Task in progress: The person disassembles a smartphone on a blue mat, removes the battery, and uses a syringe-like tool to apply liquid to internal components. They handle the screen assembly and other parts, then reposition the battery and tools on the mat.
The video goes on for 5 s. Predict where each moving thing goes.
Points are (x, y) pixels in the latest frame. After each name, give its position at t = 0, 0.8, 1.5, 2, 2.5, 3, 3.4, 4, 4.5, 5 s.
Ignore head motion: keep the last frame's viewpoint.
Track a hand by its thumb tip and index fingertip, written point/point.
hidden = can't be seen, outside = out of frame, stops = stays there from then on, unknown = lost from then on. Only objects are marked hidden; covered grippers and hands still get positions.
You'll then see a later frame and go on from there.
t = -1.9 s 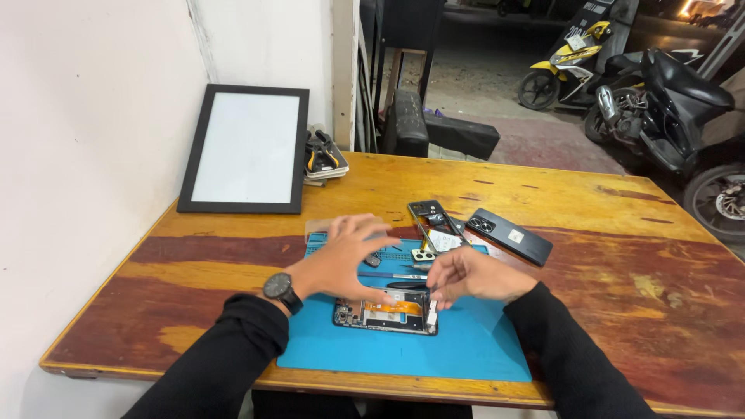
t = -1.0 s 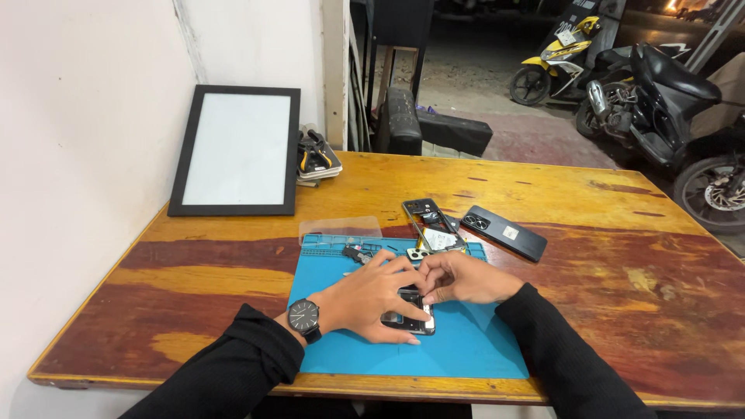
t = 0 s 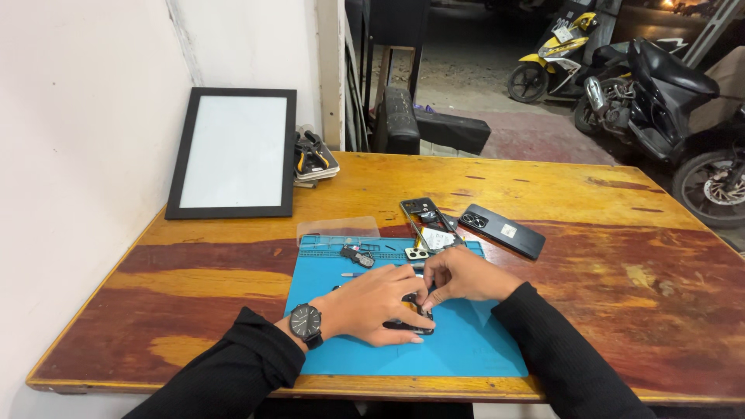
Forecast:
silver precision screwdriver: (426, 267) (426, 267) (426, 267) (426, 267) (426, 267) (426, 267) (426, 267) (426, 267) (435, 269) (456, 252)
small black phone speaker module: (425, 301) (431, 306) (430, 308) (430, 310) (430, 310) (433, 313) (434, 313) (435, 319) stops
left hand: (417, 345)/(428, 332) (421, 341)/(431, 330) (428, 335)/(439, 322) (422, 326)/(429, 309) (417, 333)/(428, 308) (416, 339)/(420, 313) (421, 342)/(425, 312) (396, 297)/(390, 270) (367, 274)/(366, 263) (412, 276)/(409, 271)
right hand: (425, 307)/(429, 290) (432, 307)/(436, 296) (439, 281)/(436, 280) (443, 286)/(433, 283) (445, 268)/(441, 263) (435, 331)/(463, 295) (437, 334)/(460, 300) (456, 262)/(461, 261) (443, 272)/(443, 267) (446, 264)/(457, 262)

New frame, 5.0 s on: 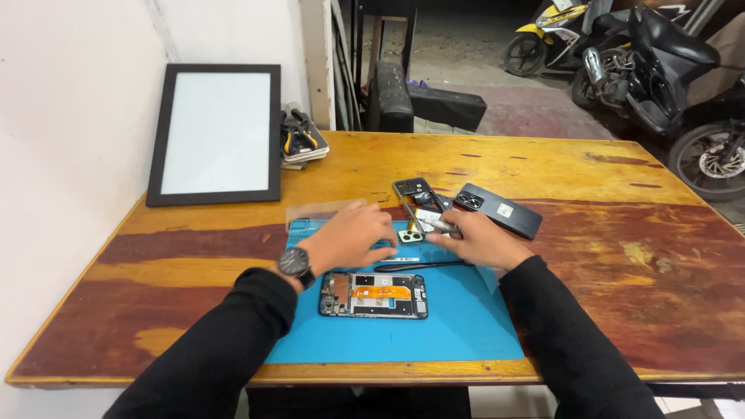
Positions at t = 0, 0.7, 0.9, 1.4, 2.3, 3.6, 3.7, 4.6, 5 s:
silver precision screwdriver: (442, 227) (419, 249) (420, 240) (423, 227) (421, 228) (425, 235) (425, 235) (434, 217) (435, 213)
left hand: (395, 253)/(392, 248) (390, 262)/(372, 260) (400, 260)/(399, 247) (402, 242)/(403, 237) (380, 207)/(381, 220) (390, 217)/(389, 229) (390, 217)/(389, 231) (389, 223)/(390, 225) (403, 244)/(400, 245)
right hand: (432, 240)/(445, 237) (419, 255)/(420, 247) (413, 243)/(419, 245) (410, 235)/(420, 248) (419, 231)/(420, 230) (415, 237)/(417, 229) (415, 236)/(417, 230) (432, 222)/(433, 202) (431, 223)/(448, 191)

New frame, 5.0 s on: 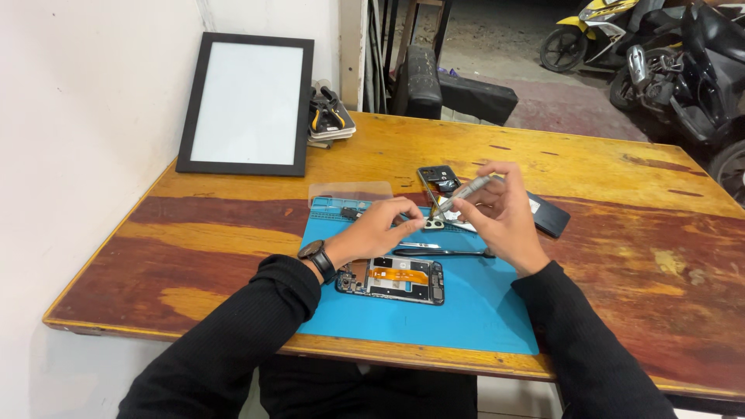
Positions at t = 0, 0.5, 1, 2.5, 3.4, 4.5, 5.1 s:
silver precision screwdriver: (464, 192) (457, 198) (443, 218) (448, 232) (447, 233) (443, 230) (459, 199)
left hand: (426, 223)/(422, 225) (430, 229)/(434, 245) (420, 215)/(429, 269) (429, 219)/(432, 268) (407, 229)/(409, 221) (418, 202)/(413, 208) (417, 192)/(415, 213)
right hand: (457, 204)/(478, 173) (452, 214)/(466, 174) (445, 236)/(442, 197) (459, 234)/(461, 226) (455, 236)/(462, 227) (449, 241)/(446, 209) (460, 208)/(475, 176)

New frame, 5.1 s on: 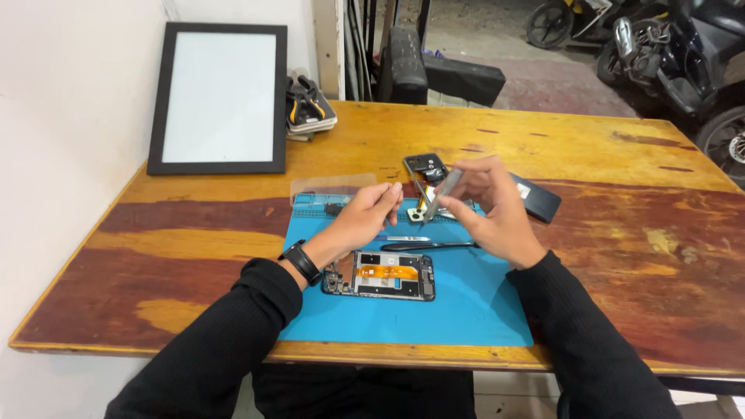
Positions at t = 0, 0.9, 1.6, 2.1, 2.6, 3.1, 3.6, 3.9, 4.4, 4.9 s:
silver precision screwdriver: (442, 193) (452, 179) (451, 178) (449, 187) (436, 240) (436, 259) (433, 276) (432, 282) (436, 274) (435, 274)
left hand: (399, 187)/(399, 209) (407, 195)/(403, 215) (405, 192)/(404, 211) (414, 210)/(414, 232) (420, 314)/(423, 294) (409, 335)/(414, 302) (403, 335)/(412, 300) (402, 338)/(412, 298) (403, 334)/(413, 298) (401, 325)/(413, 297)
right hand: (444, 202)/(458, 168) (452, 187)/(481, 164) (451, 187)/(480, 167) (446, 195)/(466, 164) (440, 248)/(439, 207) (441, 272)/(444, 234) (436, 294)/(439, 264) (437, 299)/(437, 272) (448, 292)/(453, 258) (460, 295)/(455, 266)

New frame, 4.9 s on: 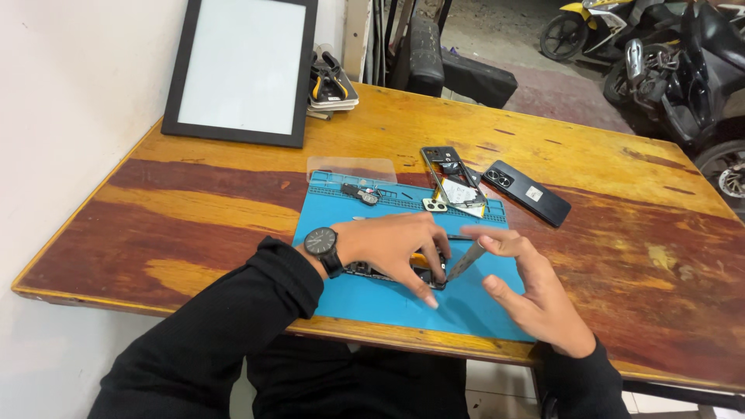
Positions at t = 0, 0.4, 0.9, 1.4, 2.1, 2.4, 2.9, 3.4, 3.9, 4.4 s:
silver precision screwdriver: (466, 261) (470, 262) (473, 258) (483, 258) (489, 175) (495, 176) (507, 173) (505, 174) stops
left hand: (426, 306)/(436, 282) (413, 205)/(418, 198) (423, 215)/(417, 212) (443, 217)/(430, 214) (429, 208)/(419, 207) (426, 220)/(431, 214) (440, 223)/(436, 216) (434, 203)/(426, 204) (437, 224)/(433, 218) (443, 219)/(439, 215)
right hand: (488, 283)/(486, 255) (495, 284)/(492, 256) (481, 281)/(486, 250) (481, 284)/(492, 248) (483, 182)/(501, 151) (491, 183)/(510, 154) (500, 182)/(521, 153) (500, 183)/(519, 154) stops

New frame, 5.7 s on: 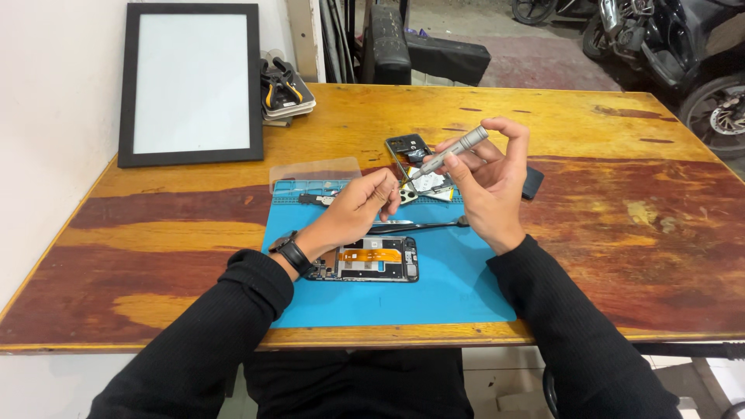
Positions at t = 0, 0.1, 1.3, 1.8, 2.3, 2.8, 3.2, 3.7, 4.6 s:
silver precision screwdriver: (452, 151) (451, 152) (430, 172) (412, 212) (427, 185) (412, 202) (410, 208) (415, 213) (417, 204)
left hand: (394, 178)/(393, 200) (393, 178)/(393, 200) (407, 204)/(408, 222) (399, 257)/(406, 258) (389, 220)/(387, 213) (390, 221)/(382, 216) (406, 210)/(419, 206) (403, 190)/(378, 210) (401, 195)/(387, 219)
right hand: (450, 159)/(481, 127) (449, 160)/(479, 126) (429, 181)/(444, 143) (414, 220)/(411, 185) (429, 190)/(439, 159) (413, 210)/(414, 178) (413, 210)/(422, 194) (418, 198)/(431, 197) (409, 208)/(422, 180)

